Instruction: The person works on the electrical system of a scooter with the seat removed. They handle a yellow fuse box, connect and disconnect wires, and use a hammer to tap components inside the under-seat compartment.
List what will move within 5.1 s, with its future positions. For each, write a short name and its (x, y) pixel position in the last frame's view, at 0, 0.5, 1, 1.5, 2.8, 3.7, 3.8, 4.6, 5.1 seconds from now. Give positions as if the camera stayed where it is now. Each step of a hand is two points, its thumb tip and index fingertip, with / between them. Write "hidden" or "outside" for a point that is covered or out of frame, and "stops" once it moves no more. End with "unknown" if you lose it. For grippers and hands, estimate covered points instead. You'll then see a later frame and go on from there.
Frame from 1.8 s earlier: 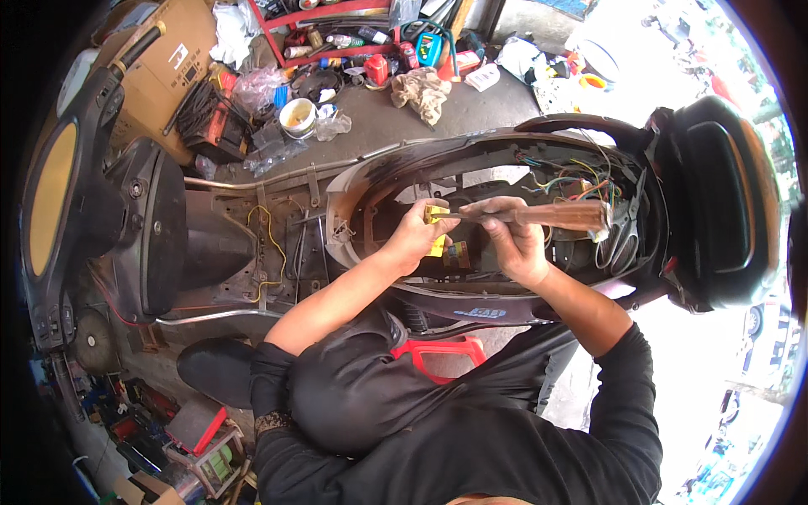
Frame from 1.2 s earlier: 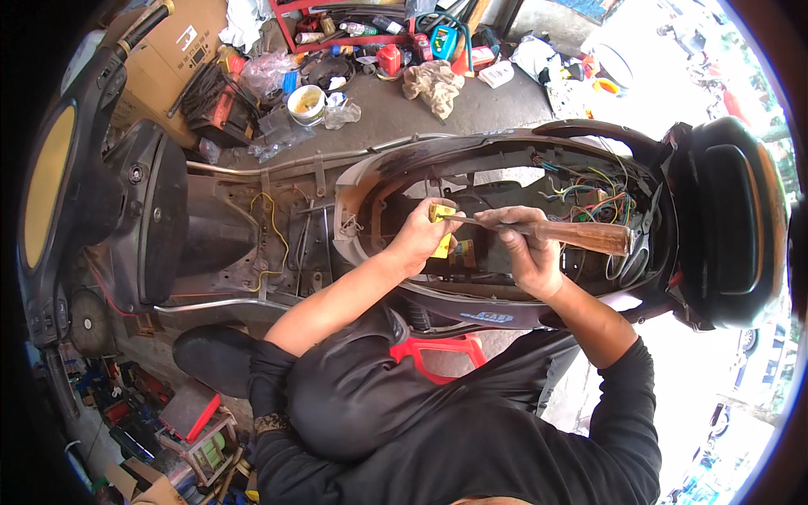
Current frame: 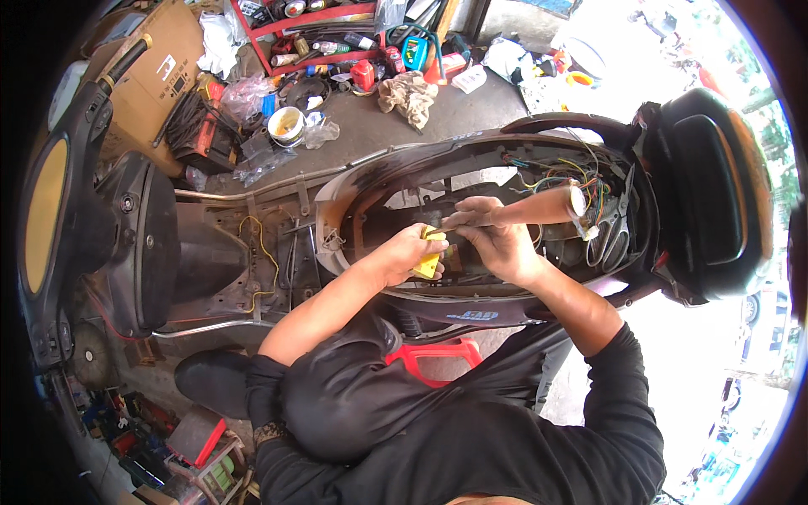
wooden-handled screwdriver: (518, 213) (508, 192) (506, 189) (503, 181) (504, 188) (519, 193) (516, 184) hidden hidden
left hand: (448, 243)/(442, 242) (448, 252)/(446, 251) (449, 252)/(446, 249) (450, 253)/(447, 249) (450, 253)/(448, 249) (452, 253)/(450, 247) (452, 254)/(450, 249) (450, 274)/(448, 262) (450, 270)/(443, 259)
right hand: (458, 232)/(459, 214) (466, 223)/(464, 202) (458, 227)/(459, 205) (461, 221)/(461, 199) (458, 228)/(455, 222) (461, 229)/(459, 224) (459, 228)/(454, 224) (449, 228)/(471, 233) (448, 233)/(469, 234)

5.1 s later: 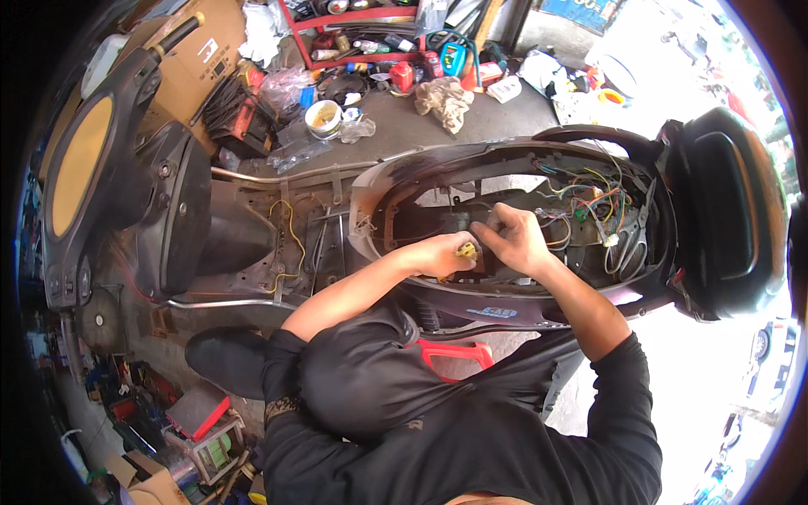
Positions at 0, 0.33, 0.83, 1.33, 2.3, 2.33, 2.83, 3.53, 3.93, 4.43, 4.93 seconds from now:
yellow fuse box: (466, 251) (456, 251) (449, 192) (516, 309) (501, 277) (496, 284) (510, 393) (505, 432) outside outside outside
left hand: (475, 266)/(468, 255) (474, 253)/(475, 242) (437, 169)/(439, 163) (505, 285)/(503, 288) (500, 253)/(508, 259) (485, 262)/(498, 266) (483, 371)/(509, 368) (478, 435)/(494, 413) outside outside outside
right hand: (476, 228)/(496, 232) (481, 222)/(501, 225) (451, 290)/(451, 256) (467, 306)/(461, 302) (462, 315)/(461, 315) (464, 313)/(462, 307) (446, 307)/(441, 304) (464, 295)/(455, 284) (469, 284)/(463, 257) (442, 253)/(440, 228) (280, 320)/(286, 325)

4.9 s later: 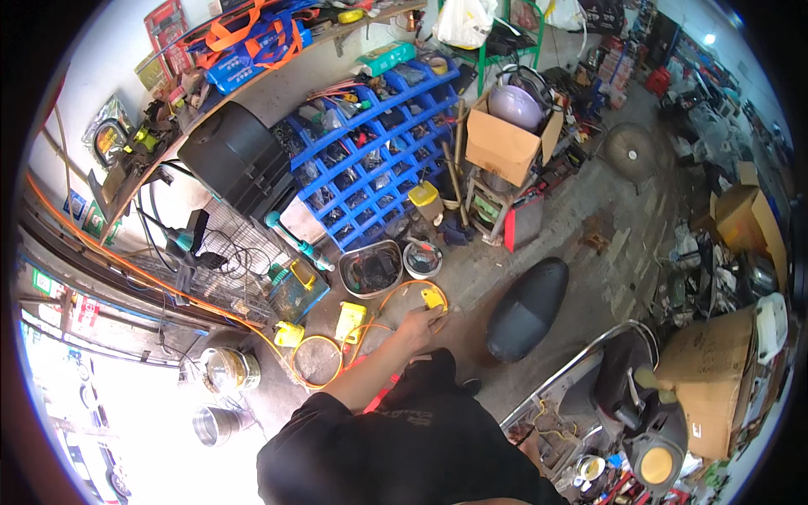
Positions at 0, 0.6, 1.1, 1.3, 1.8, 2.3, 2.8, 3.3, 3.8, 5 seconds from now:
yellow fuse box: (432, 299) (401, 202) (394, 123) (381, 80) hidden hidden hidden hidden hidden hidden
left hand: (443, 304)/(445, 299) (402, 208)/(403, 210) (397, 126)/(398, 128) (394, 101)/(394, 104) (487, 318)/(485, 323) (533, 391)/(530, 392) (499, 475)/(495, 473) outside outside outside
right hand: (524, 423)/(519, 421) (508, 380)/(505, 384) (508, 355)/(508, 358) (510, 357)/(510, 361) (482, 400)/(476, 401) (410, 479)/(407, 475) (373, 445)/(371, 438) (386, 500)/(385, 494) outside outside

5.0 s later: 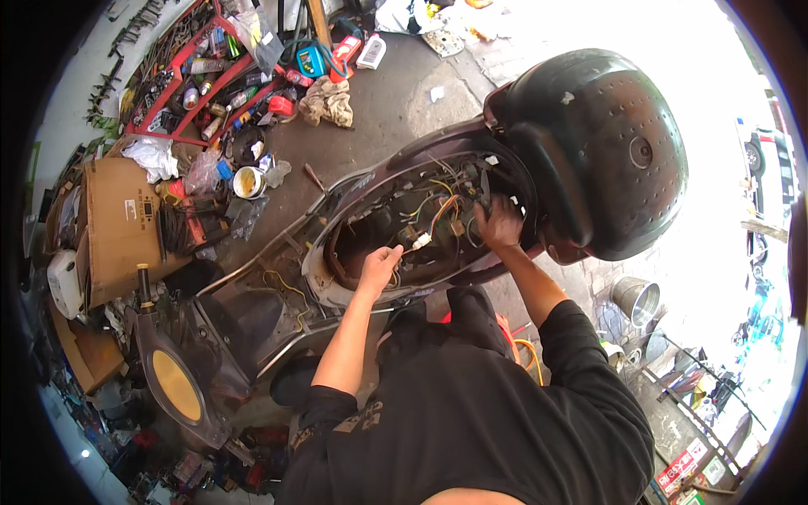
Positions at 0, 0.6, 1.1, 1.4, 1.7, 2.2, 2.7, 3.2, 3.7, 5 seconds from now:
colored wire harness with white connectors: (436, 215) (444, 226) (447, 224) (446, 211) (441, 201) (449, 196) (442, 193) (434, 190) (445, 210) (448, 196)
left hand: (400, 247)/(399, 260) (441, 301)/(435, 291) (448, 290)/(442, 283) (426, 232)/(416, 218) (421, 195)/(413, 181) (436, 185)/(432, 180) (425, 206)/(425, 205) (425, 193)/(424, 179) (436, 221)/(439, 217) (438, 183)/(442, 177)

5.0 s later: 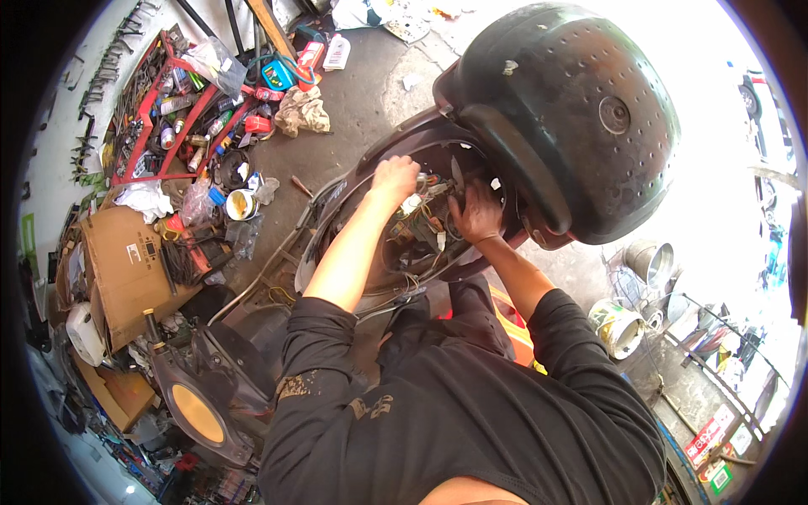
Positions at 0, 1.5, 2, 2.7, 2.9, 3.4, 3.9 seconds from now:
colored wire harness with white connectors: (424, 192) (414, 195) (414, 188) (412, 205) (411, 203) (402, 190) (410, 201)
left hand: (411, 181)/(414, 173) (401, 197)/(405, 186) (394, 186)/(396, 177) (394, 221)/(398, 222) (395, 227)/(398, 227) (377, 226)/(382, 222) (392, 227)/(397, 234)

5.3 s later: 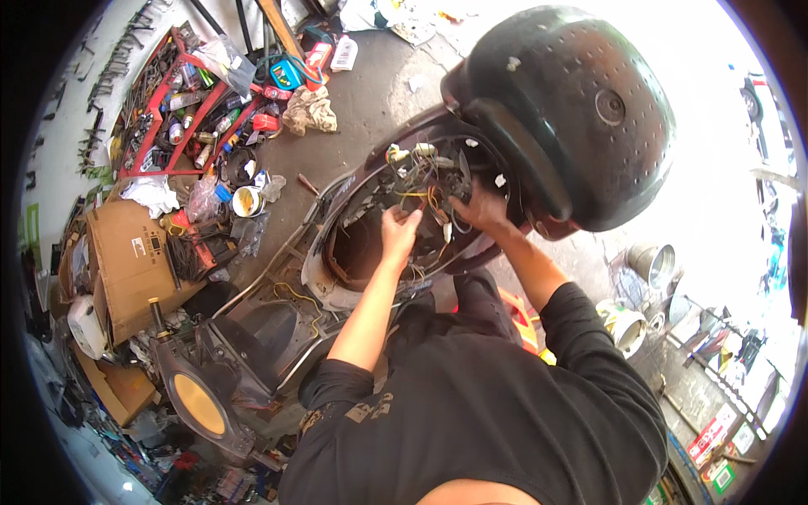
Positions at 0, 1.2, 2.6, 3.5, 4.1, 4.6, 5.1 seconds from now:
large metal scissors: (463, 183) (496, 178) (492, 279) (446, 266) (326, 334) (319, 352) (323, 332)
colored wire harness with white connectors: (419, 177) (432, 138) (435, 126) (431, 151) stops
left hand: (421, 211)/(402, 205) (447, 171)/(455, 129) (457, 145)/(453, 137) (466, 277)/(436, 246) (344, 319)/(340, 319) (327, 339)/(327, 339) (330, 321)/(332, 317)
right hand: (458, 199)/(476, 177) (478, 181)/(492, 154) (476, 266)/(482, 256) (441, 244)/(435, 250) (460, 162)/(462, 165) (490, 172)/(487, 173) (492, 194)/(502, 186)

